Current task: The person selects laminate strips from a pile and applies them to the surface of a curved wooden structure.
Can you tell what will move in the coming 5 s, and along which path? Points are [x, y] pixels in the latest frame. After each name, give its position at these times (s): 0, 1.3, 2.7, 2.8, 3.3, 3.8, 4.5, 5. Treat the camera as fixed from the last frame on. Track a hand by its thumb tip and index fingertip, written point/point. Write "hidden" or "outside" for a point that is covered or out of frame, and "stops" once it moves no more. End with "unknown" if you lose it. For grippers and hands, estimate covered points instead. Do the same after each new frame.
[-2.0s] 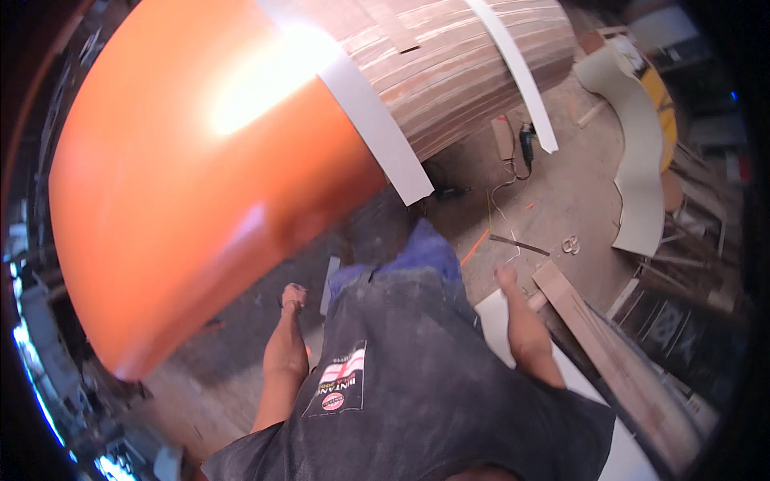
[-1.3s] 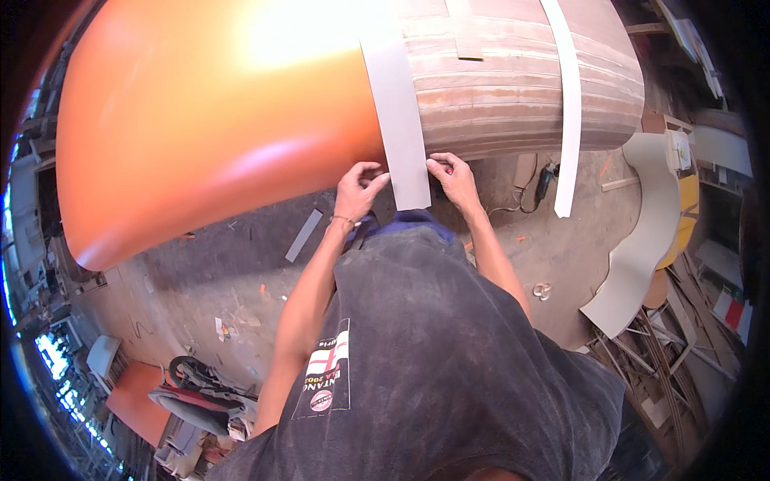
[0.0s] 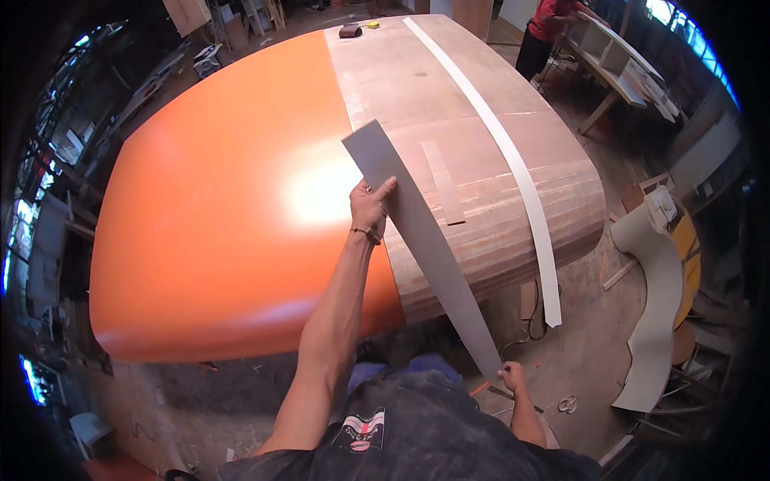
grey laminate strip: [420, 232] [438, 239] [401, 242] [402, 243] [397, 238] [400, 248] [403, 250] [404, 244]
left hand: [393, 178]/[388, 169] [419, 312]/[425, 308] [416, 293]/[423, 302] [416, 293]/[423, 302] [414, 288]/[419, 298] [410, 293]/[415, 305] [402, 303]/[391, 321] [399, 304]/[394, 256]
right hand: [497, 373]/[503, 369] [449, 259]/[453, 262] [428, 249]/[395, 240] [427, 248]/[396, 240] [420, 246]/[389, 233] [420, 281]/[392, 253] [418, 285]/[393, 258] [416, 298]/[397, 270]

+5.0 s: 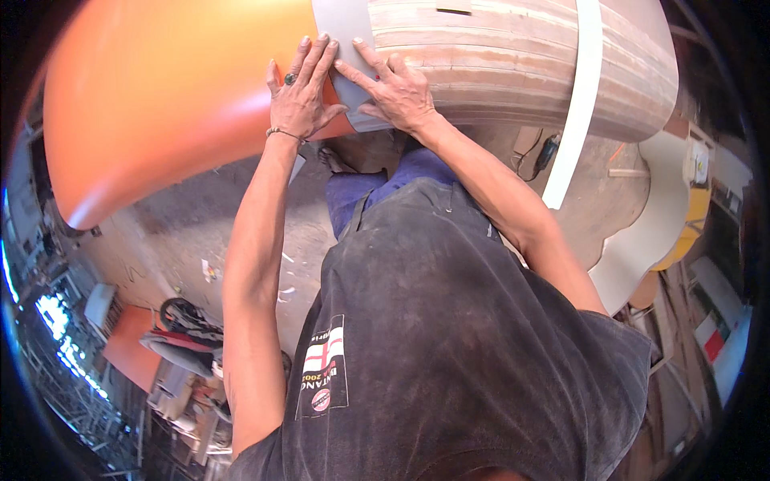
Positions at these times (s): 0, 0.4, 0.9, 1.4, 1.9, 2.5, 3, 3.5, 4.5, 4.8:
grey laminate strip: [345, 30] [349, 19] [347, 19] [346, 19] [346, 19] [348, 18] stops
right hand: [369, 106]/[336, 66] [372, 104]/[350, 59] [369, 104]/[348, 57] [368, 102]/[349, 56] [366, 101]/[351, 54] [366, 99]/[352, 54] [365, 101]/[364, 58] [364, 102]/[367, 58] stops

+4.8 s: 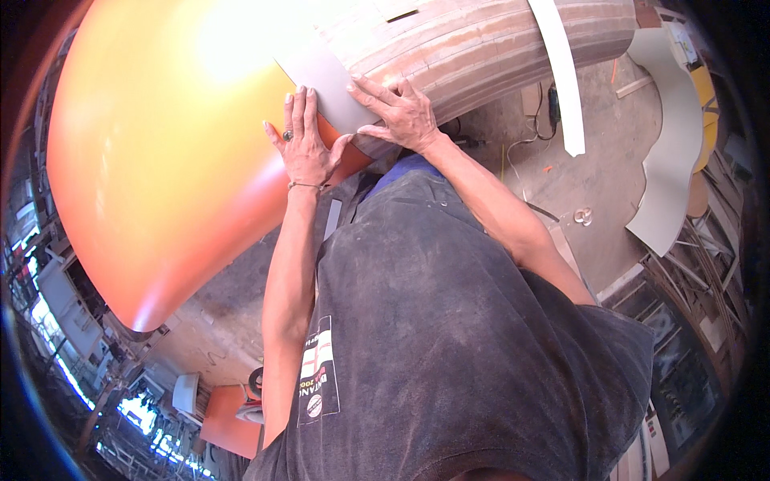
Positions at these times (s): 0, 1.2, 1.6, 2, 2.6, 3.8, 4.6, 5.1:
grey laminate strip: [312, 61] [307, 55] [297, 58] [291, 62] [331, 56] [330, 59] [333, 54] [335, 51]
short wood-grain laminate strip: [397, 7] outside [332, 60] [320, 64] [311, 73] [310, 74] [315, 74] [320, 71]
right hand: [366, 130]/[349, 90] [392, 19]/[419, 5] [364, 107]/[376, 94] [359, 120]/[373, 101] [356, 125]/[372, 103] [353, 127]/[370, 105] [352, 115]/[370, 86] [369, 135]/[338, 112]

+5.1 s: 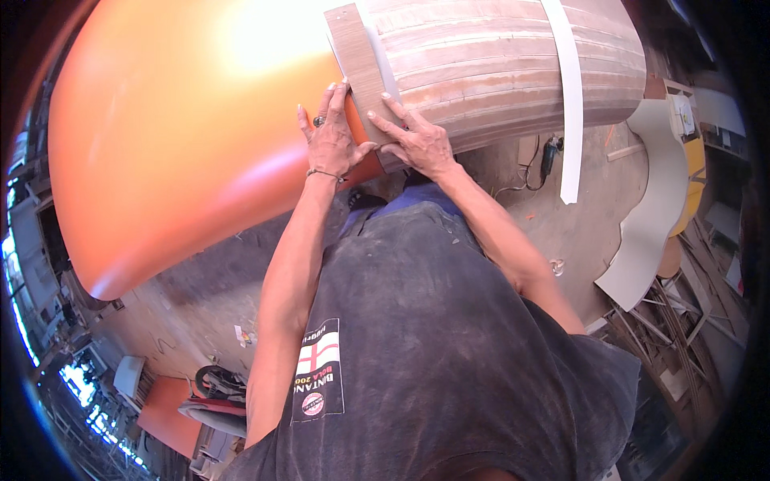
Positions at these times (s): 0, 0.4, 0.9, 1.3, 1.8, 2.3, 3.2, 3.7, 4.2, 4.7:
grey laminate strip: [380, 58] [382, 54] [378, 50] [376, 55] [375, 51] [378, 47] [381, 36] stops
left hand: [374, 145]/[344, 84] [375, 148]/[346, 86] [375, 148]/[346, 85] [374, 149]/[340, 87] [377, 149]/[356, 98] [382, 145]/[348, 96] [382, 150]/[366, 93] [381, 151]/[366, 88] [381, 143]/[368, 82] [378, 136]/[364, 89]
right hand: [388, 146]/[369, 115] [395, 145]/[372, 113] [390, 133]/[368, 101] [383, 134]/[361, 102] [381, 133]/[361, 100] [383, 134]/[365, 103] [389, 135]/[371, 102] stops

